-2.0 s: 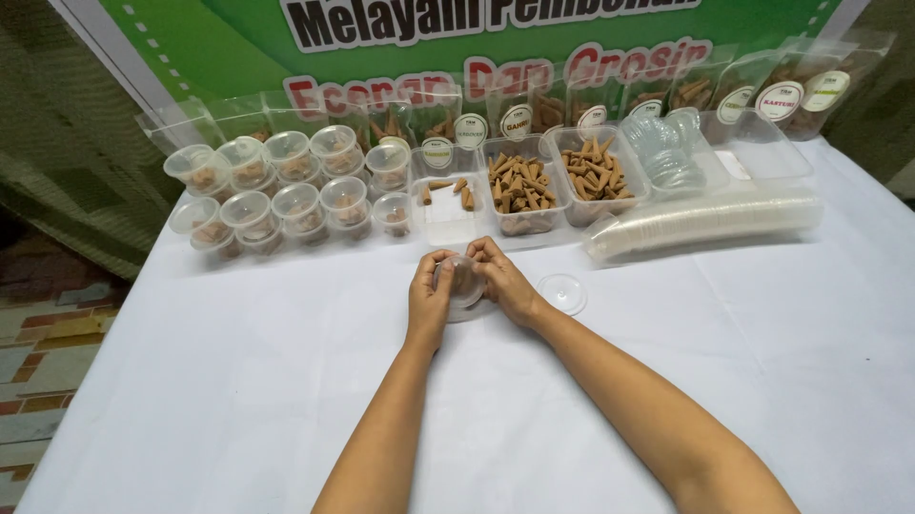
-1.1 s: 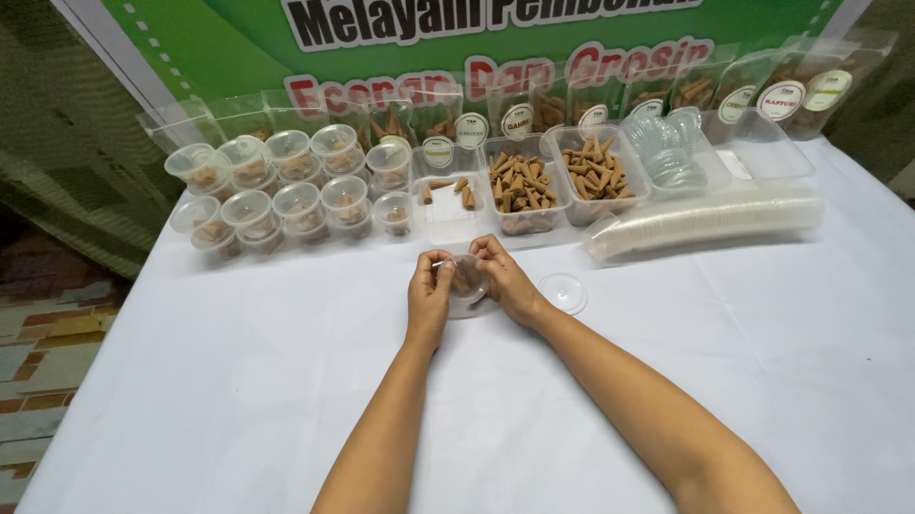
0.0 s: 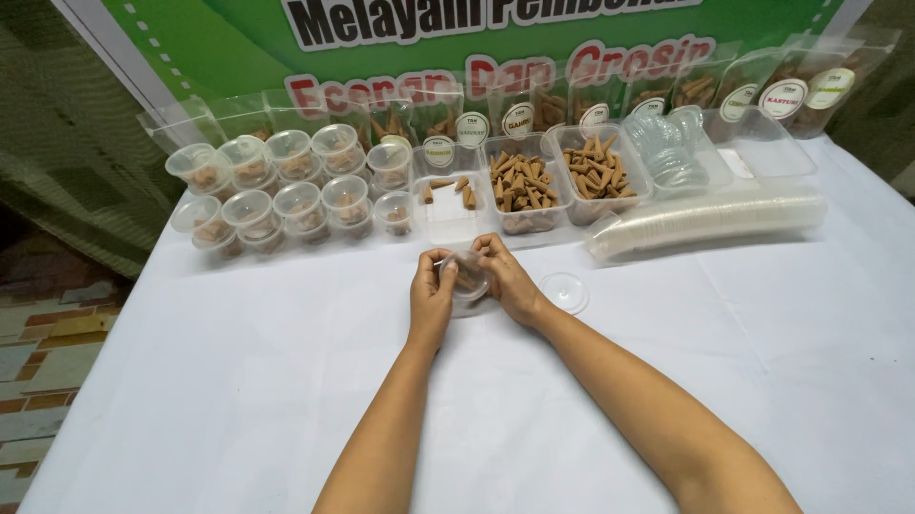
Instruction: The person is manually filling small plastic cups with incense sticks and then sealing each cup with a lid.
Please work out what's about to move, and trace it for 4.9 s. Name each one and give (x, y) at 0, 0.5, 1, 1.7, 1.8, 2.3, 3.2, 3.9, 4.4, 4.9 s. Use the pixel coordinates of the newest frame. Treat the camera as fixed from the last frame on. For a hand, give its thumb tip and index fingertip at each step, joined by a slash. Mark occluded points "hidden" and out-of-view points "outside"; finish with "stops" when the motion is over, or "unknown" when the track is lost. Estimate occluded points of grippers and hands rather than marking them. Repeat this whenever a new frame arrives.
left hand: (452, 265)/(451, 257) (459, 270)/(448, 256) (451, 268)/(445, 257) (447, 262)/(452, 256) (447, 262)/(454, 256) (448, 262)/(454, 257) (453, 265)/(452, 256) (458, 270)/(459, 260) (462, 280)/(461, 260) (446, 267)/(429, 256)
right hand: (471, 256)/(467, 247) (470, 253)/(468, 244) (470, 256)/(475, 245) (474, 262)/(472, 254) (474, 262)/(470, 254) (474, 261)/(470, 254) (475, 256)/(471, 248) (474, 259)/(470, 256) (464, 266)/(463, 257) (455, 285)/(471, 247)

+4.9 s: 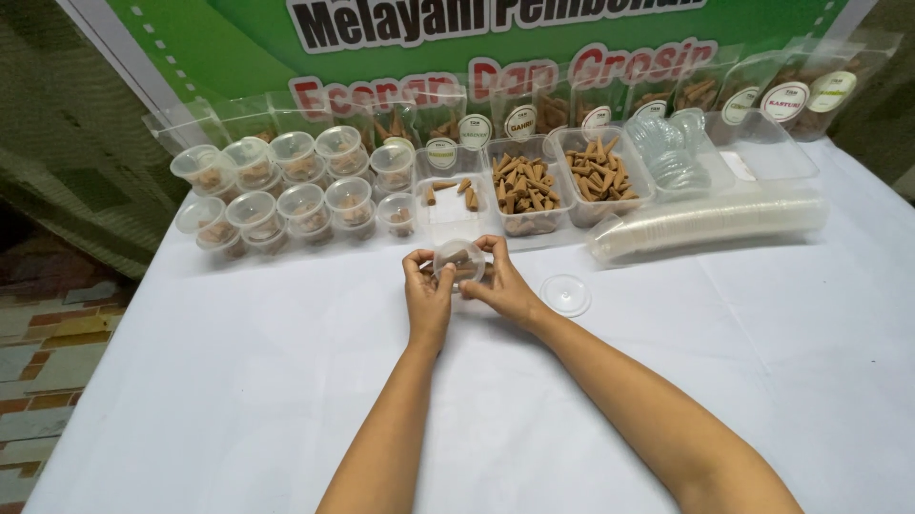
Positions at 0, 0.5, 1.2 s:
small clear lidded cup of incense cones: (457, 266) (453, 258) (403, 161)
left hand: (448, 268)/(431, 256) (451, 267)/(434, 251) (379, 176)/(381, 163)
right hand: (457, 285)/(472, 248) (454, 276)/(471, 239) (409, 167)/(425, 142)

